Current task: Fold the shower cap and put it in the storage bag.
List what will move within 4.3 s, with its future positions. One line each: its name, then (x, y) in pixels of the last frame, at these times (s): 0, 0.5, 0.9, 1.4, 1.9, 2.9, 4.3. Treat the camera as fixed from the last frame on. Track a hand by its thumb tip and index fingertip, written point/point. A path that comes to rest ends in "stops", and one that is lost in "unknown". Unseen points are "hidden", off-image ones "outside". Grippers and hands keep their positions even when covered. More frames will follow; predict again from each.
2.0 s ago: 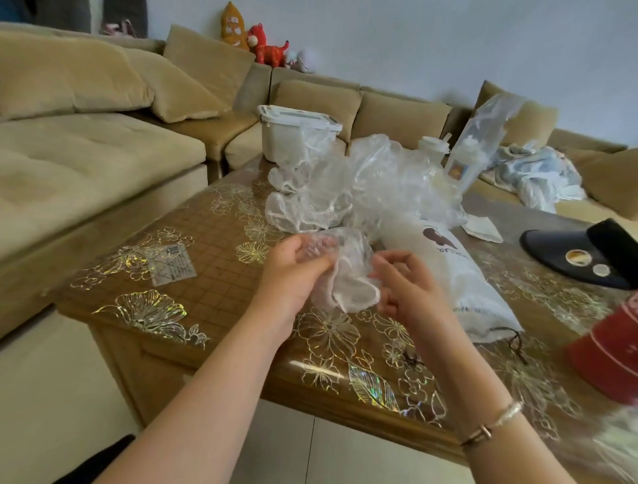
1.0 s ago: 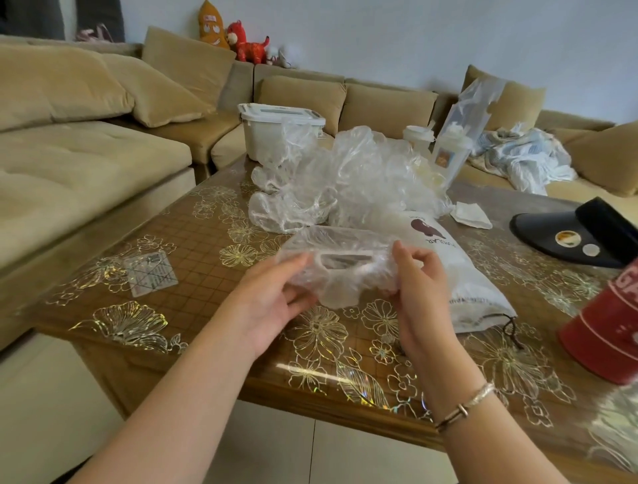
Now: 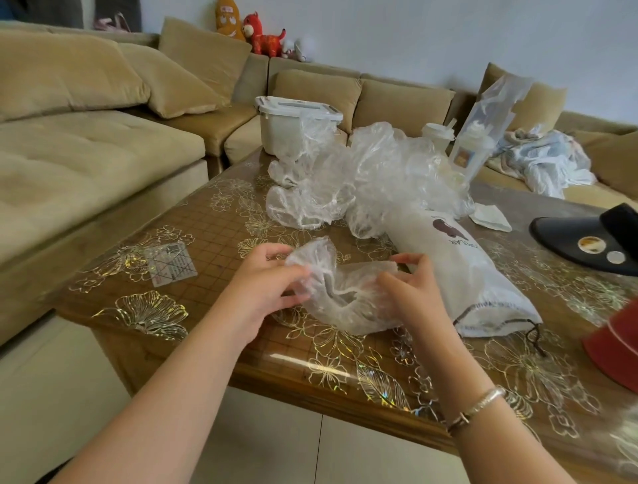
clear plastic shower cap: (343, 289) (335, 291) (344, 295) (338, 280) (342, 288) (330, 318) (302, 268)
left hand: (311, 270)/(297, 249) (293, 263)/(276, 246) (325, 304)/(320, 273) (306, 282)/(310, 287) (301, 256)/(289, 292) (358, 271)/(358, 276) (295, 272)/(289, 260)
right hand: (380, 276)/(390, 256) (383, 273)/(392, 254) (348, 334)/(344, 294) (367, 284)/(365, 279) (382, 274)/(391, 307) (365, 268)/(374, 271) (314, 276)/(323, 266)

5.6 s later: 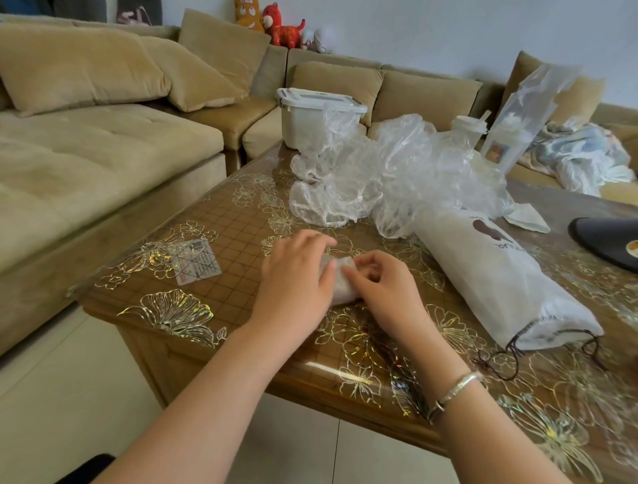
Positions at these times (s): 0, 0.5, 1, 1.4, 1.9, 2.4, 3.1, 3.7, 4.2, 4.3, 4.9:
clear plastic shower cap: (341, 279) (339, 280) (446, 277) (576, 332) hidden hidden hidden hidden hidden hidden hidden
clear plastic shower cap: (320, 204) (320, 204) (320, 204) (320, 204) (320, 204) (320, 204) (320, 204) (319, 206) (365, 233) (365, 243) (305, 232)
white drawstring storage bag with bear print: (501, 275) (501, 275) (501, 275) (487, 267) (482, 268) (483, 265) (503, 277) stops
left hand: (334, 254)/(336, 233) (336, 274)/(330, 244) (430, 253)/(422, 243) (538, 323)/(520, 309) (515, 332)/(515, 338) (488, 329)/(493, 330) (351, 248)/(359, 255) (284, 216)/(294, 217) (379, 233)/(348, 223) (370, 254)/(358, 232) (296, 229)/(303, 220)
right hand: (344, 263)/(348, 263) (342, 272)/(351, 271) (468, 285)/(476, 247) (609, 343)/(600, 345) (494, 326)/(481, 333) (518, 353)/(473, 324) (408, 250)/(399, 242) (347, 213)/(347, 209) (409, 239)/(406, 226) (400, 257)/(409, 231) (387, 238)/(395, 208)

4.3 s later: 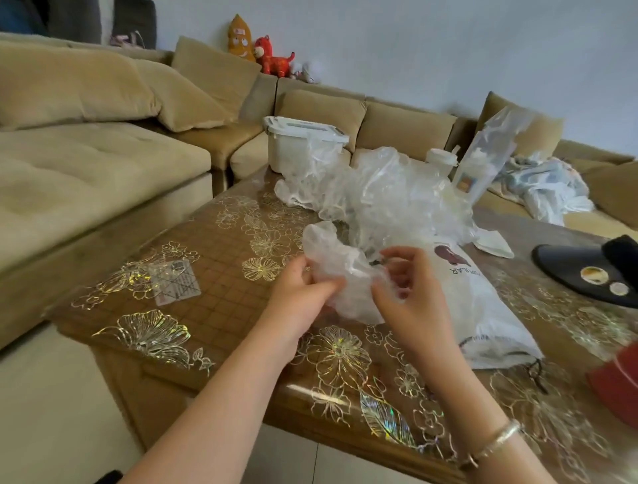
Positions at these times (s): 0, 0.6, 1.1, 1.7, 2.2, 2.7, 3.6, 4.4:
clear plastic shower cap: (340, 267) (284, 256) (311, 283) (345, 292) (332, 320) (335, 321) (324, 315) (337, 323)
clear plastic shower cap: hidden (362, 258) (310, 237) stops
left hand: (344, 278)/(333, 257) (276, 253)/(282, 244) (283, 254)/(290, 270) (310, 259)/(323, 272) (287, 284)/(273, 301) (310, 321)/(314, 305) (286, 280)/(270, 287) (352, 304)/(348, 291)
right hand: (372, 281)/(380, 257) (360, 263)/(368, 235) (345, 277)/(346, 287) (376, 284)/(373, 289) (384, 294)/(397, 302) (344, 383)/(341, 324) (367, 294)/(382, 298) (399, 269)/(373, 274)

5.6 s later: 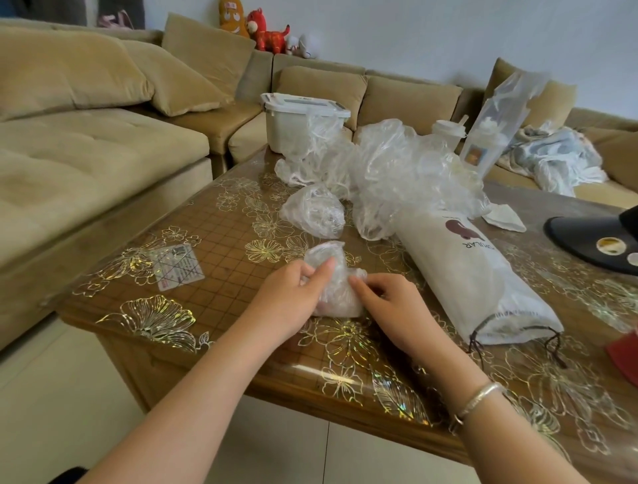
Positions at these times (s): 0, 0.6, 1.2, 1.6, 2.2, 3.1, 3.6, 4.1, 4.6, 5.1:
clear plastic shower cap: (333, 281) (326, 279) (325, 274) (332, 296) (333, 287) (513, 299) (507, 338) hidden hidden hidden
white drawstring storage bag with bear print: (477, 275) (477, 275) (477, 275) (477, 275) (477, 275) (477, 275) (487, 269) (463, 264) (468, 265) (476, 270)
left hand: (334, 259)/(326, 278) (312, 275)/(313, 268) (342, 287)/(328, 263) (317, 285)/(317, 297) (330, 285)/(322, 250) (451, 267)/(453, 270) (486, 314)/(485, 315) (462, 318)/(463, 325) (472, 322)/(473, 320) (316, 269)/(325, 268)
right hand: (347, 276)/(360, 307) (339, 278)/(338, 270) (343, 301)/(334, 292) (347, 282)/(354, 280) (333, 276)/(347, 274) (532, 297)/(516, 303) (514, 348)/(495, 344) (446, 312)/(445, 320) (515, 325)/(489, 324) (358, 256)/(349, 251)

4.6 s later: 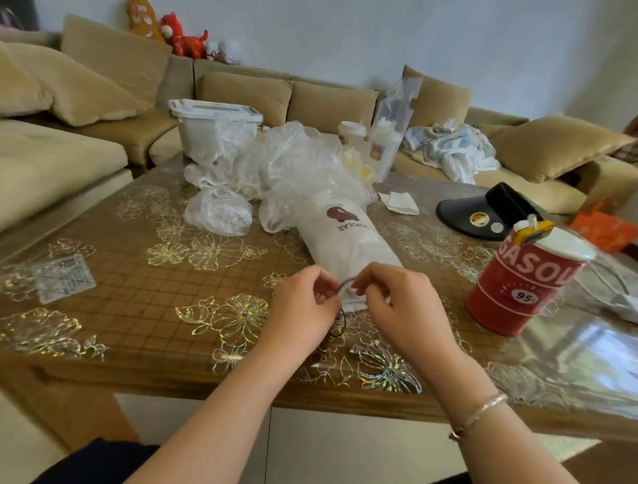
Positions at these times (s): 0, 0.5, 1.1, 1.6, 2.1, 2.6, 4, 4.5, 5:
clear plastic shower cap: (219, 211) (219, 211) (205, 208) (254, 256) (251, 267) (261, 266) (251, 278) (248, 299) (241, 294)
left hand: (344, 290)/(343, 288) (210, 262)/(217, 261) (168, 240)/(168, 226) (201, 218)/(214, 230) (235, 248)/(241, 250) (199, 239)/(208, 266) (199, 239)/(201, 251) (230, 272)/(212, 264) (242, 345)/(216, 278)
right hand: (373, 287)/(355, 289) (247, 246)/(241, 243) (217, 199)/(202, 216) (254, 234)/(250, 216) (289, 253)/(286, 242) (312, 240)/(305, 240) (284, 246)/(296, 251) (283, 278)/(271, 265) (270, 300)/(252, 281)

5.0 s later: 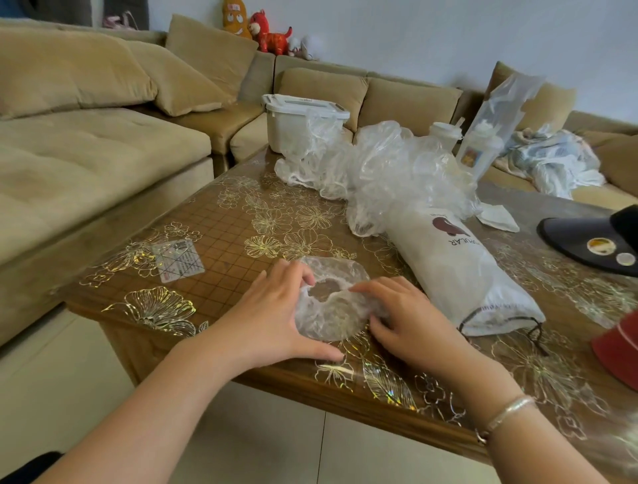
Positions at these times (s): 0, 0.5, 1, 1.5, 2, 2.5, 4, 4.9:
clear plastic shower cap: (333, 298) (326, 295) (325, 299) (318, 305) (336, 291) (321, 273) (315, 267) (312, 263)
left hand: (348, 358)/(320, 281) (293, 286)/(294, 301) (295, 262)/(275, 302) (277, 274)/(261, 263) (331, 251)/(326, 247) (312, 257)/(307, 238) (300, 267)/(299, 260) (299, 258)/(297, 254)
right hand: (369, 311)/(349, 287) (345, 327)/(350, 309) (358, 280)/(376, 310) (354, 288)/(372, 292) (365, 272)/(379, 277) (365, 265)/(376, 233) (317, 271)/(337, 259) (325, 287)/(313, 275)

